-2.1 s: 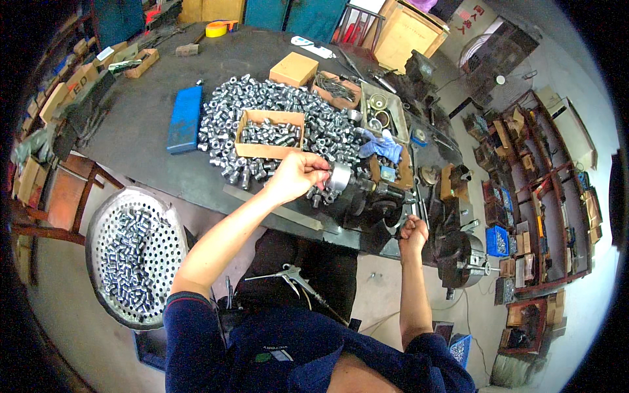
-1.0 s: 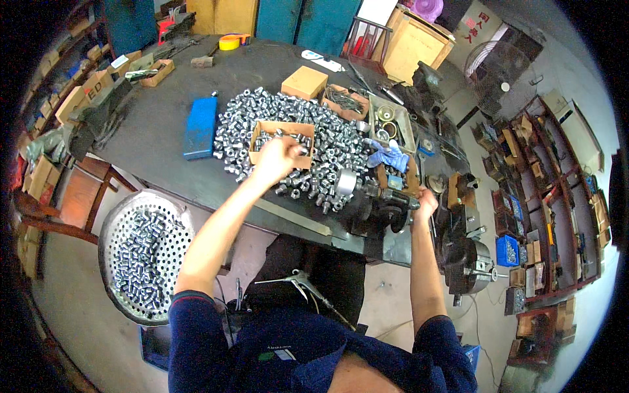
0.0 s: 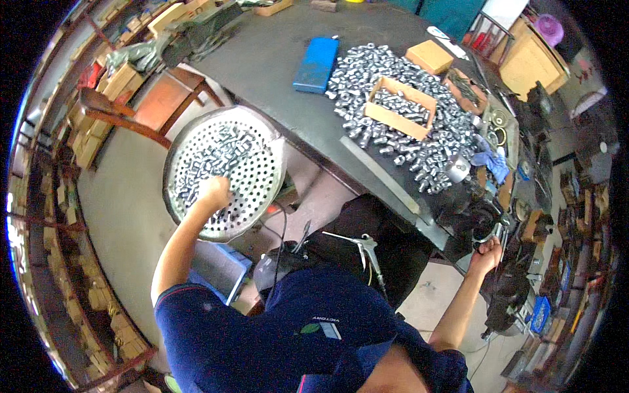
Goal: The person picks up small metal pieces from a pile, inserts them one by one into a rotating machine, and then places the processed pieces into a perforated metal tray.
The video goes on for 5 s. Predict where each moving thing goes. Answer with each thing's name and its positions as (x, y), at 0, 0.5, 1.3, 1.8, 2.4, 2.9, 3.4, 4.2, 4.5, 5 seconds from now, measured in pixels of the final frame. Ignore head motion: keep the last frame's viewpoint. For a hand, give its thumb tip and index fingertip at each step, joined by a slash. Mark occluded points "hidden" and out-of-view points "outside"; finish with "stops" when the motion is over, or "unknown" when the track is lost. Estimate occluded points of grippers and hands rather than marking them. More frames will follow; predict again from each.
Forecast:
black hand crank of the threading machine: (482, 245) (478, 243) (480, 246) (486, 251) (504, 239) (492, 230) (489, 232) (484, 237) (483, 243) (481, 244)
small silver metal fitting: hidden (305, 150) (445, 160) (445, 162) (444, 163) (443, 162) (443, 161) (406, 100) hidden hidden
left hand: (229, 195)/(223, 193) (306, 148)/(310, 148) (444, 159)/(447, 158) (446, 158)/(446, 161) (444, 161)/(446, 161) (448, 155)/(436, 165) (448, 153)/(435, 160) (409, 105)/(398, 106) (317, 112)/(316, 101) (220, 200)/(219, 199)
right hand: (496, 239)/(494, 235) (494, 243)/(492, 238) (494, 244)/(492, 239) (505, 251)/(500, 247) (526, 241)/(518, 237) (499, 223)/(494, 221) (496, 230)/(490, 228) (497, 234)/(492, 230) (497, 241)/(493, 237) (498, 240)/(494, 237)

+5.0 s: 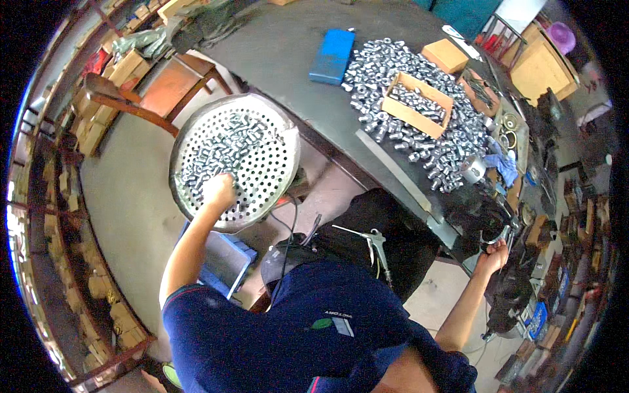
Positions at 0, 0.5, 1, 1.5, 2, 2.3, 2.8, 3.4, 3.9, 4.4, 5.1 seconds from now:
black hand crank of the threading machine: (487, 245) (485, 244) (485, 245) (488, 250) (514, 222) (495, 233) (508, 222) (503, 228) (494, 249) (485, 246) (483, 245)
small silver metal fitting: hidden (360, 147) (458, 158) (460, 161) (458, 161) (459, 161) (460, 160) (452, 147) (420, 102) hidden hidden
left hand: (228, 189)/(227, 188) (354, 148)/(360, 145) (456, 160)/(459, 156) (458, 160)/(461, 157) (456, 162)/(461, 159) (457, 163)/(463, 159) (463, 157)/(457, 166) (456, 145)/(449, 151) (418, 109)/(418, 101) (221, 180)/(222, 176) (246, 162)/(244, 161)
right hand: (503, 242)/(500, 239) (500, 242)/(498, 238) (499, 244)/(498, 241) (503, 250)/(501, 246) (534, 217)/(530, 211) (503, 233)/(499, 231) (523, 214)/(519, 210) (510, 222)/(507, 219) (517, 259)/(512, 251) (502, 245)/(501, 239) (500, 247)/(498, 240)

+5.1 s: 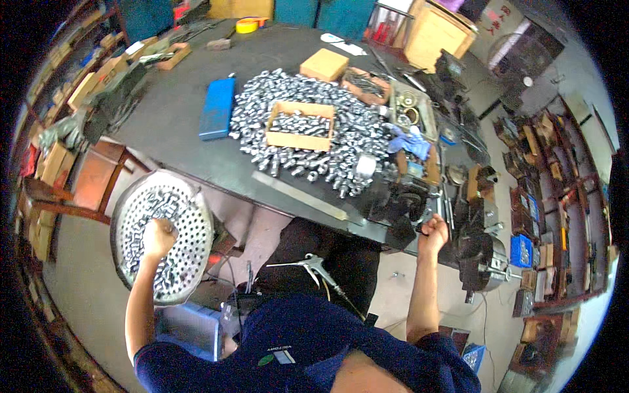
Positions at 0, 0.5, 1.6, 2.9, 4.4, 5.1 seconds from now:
black hand crank of the threading machine: (423, 225) (425, 225) (432, 209) (443, 193) (424, 222) (429, 227)
small silver metal fitting: hidden (353, 162) (355, 165) (322, 125) hidden hidden
small silver metal fitting: hidden hidden hidden hidden (233, 194) (358, 165)
left hand: (174, 233)/(172, 232) (347, 162)/(351, 159) (354, 166)/(356, 162) (321, 125)/(315, 128) (228, 202)/(230, 193) (354, 165)/(357, 161)
right hand: (440, 219)/(436, 214) (441, 220)/(436, 216) (439, 199)/(433, 197) (465, 181)/(459, 178) (438, 215)/(434, 211) (443, 220)/(439, 218)

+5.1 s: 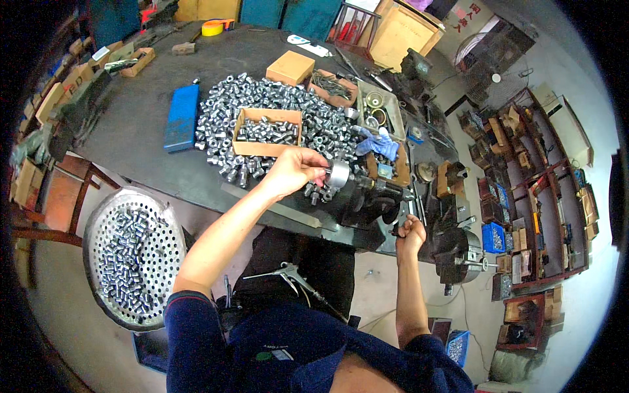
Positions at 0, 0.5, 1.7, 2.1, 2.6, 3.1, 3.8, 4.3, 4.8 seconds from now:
black hand crank of the threading machine: (401, 225) (410, 187) (403, 209) (415, 204) (402, 216) (396, 219) (400, 225) (400, 223) (415, 191)
small silver metal fitting: hidden hidden hidden hidden hidden (206, 207) (326, 169) stops
left hand: (323, 171)/(326, 167) (324, 165)/(316, 174) (319, 159)/(308, 168) (252, 125)/(248, 116) (152, 246)/(149, 247) (205, 212)/(204, 204) (324, 169)/(327, 169) (325, 170)/(328, 168) (323, 165)/(317, 173)
right hand: (415, 217)/(411, 215) (428, 174)/(422, 171) (409, 204)/(406, 205) (441, 195)/(434, 192) (411, 205)/(407, 201) (411, 208)/(407, 208) (416, 217)/(412, 215) (415, 214)/(410, 213) (435, 173)/(427, 172)

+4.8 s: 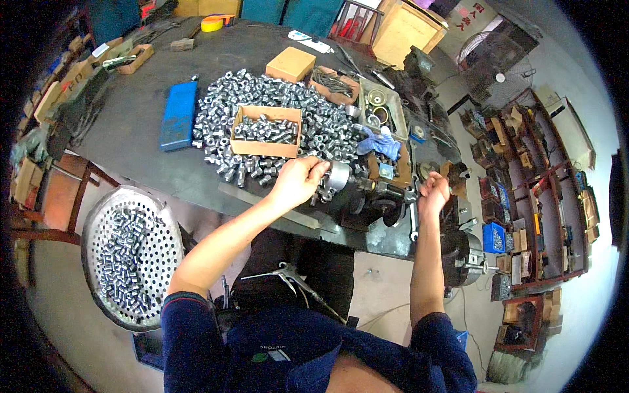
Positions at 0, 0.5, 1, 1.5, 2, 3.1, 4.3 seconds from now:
black hand crank of the threading machine: (417, 193) (400, 224) (419, 204) (410, 193) (401, 230) (398, 224) (403, 229)
small silver metal fitting: (325, 172) (324, 171) (322, 170) (278, 126) hidden hidden hidden
small silver metal fitting: hidden hidden hidden hidden hidden (240, 195) (326, 171)
left hand: (324, 166)/(318, 174) (327, 164)/(317, 173) (323, 162)/(311, 173) (277, 123)/(268, 128) (173, 192)/(168, 185) (236, 198)/(236, 193) (325, 169)/(327, 169)
right hand: (438, 175)/(430, 174) (414, 213)/(407, 212) (444, 192)/(436, 190) (421, 178)/(416, 176) (422, 222)/(416, 220) (414, 216)/(409, 213) (421, 219)/(416, 218)

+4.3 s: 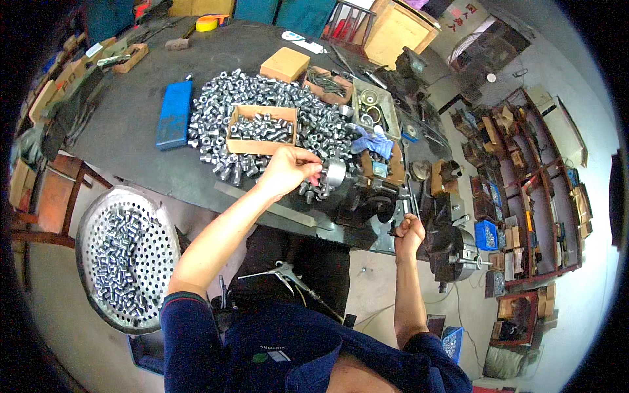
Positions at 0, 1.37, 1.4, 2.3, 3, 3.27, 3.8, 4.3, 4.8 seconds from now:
black hand crank of the threading machine: (397, 226) (408, 191) (411, 196) (406, 219) (392, 220) stops
small silver metal fitting: hidden hidden hidden hidden hidden hidden (145, 273) (164, 248) (160, 254)
left hand: (320, 167)/(322, 167) (320, 160)/(311, 169) (319, 160)/(309, 169) (243, 112)/(236, 110) (135, 278)/(130, 276) (136, 281)/(129, 279) (149, 277)/(144, 276) (164, 251)/(160, 249) (166, 256)/(163, 256)
right hand: (415, 216)/(409, 215) (431, 175)/(424, 174) (434, 182)/(427, 181) (434, 211)/(426, 209) (410, 212)/(405, 208) stops

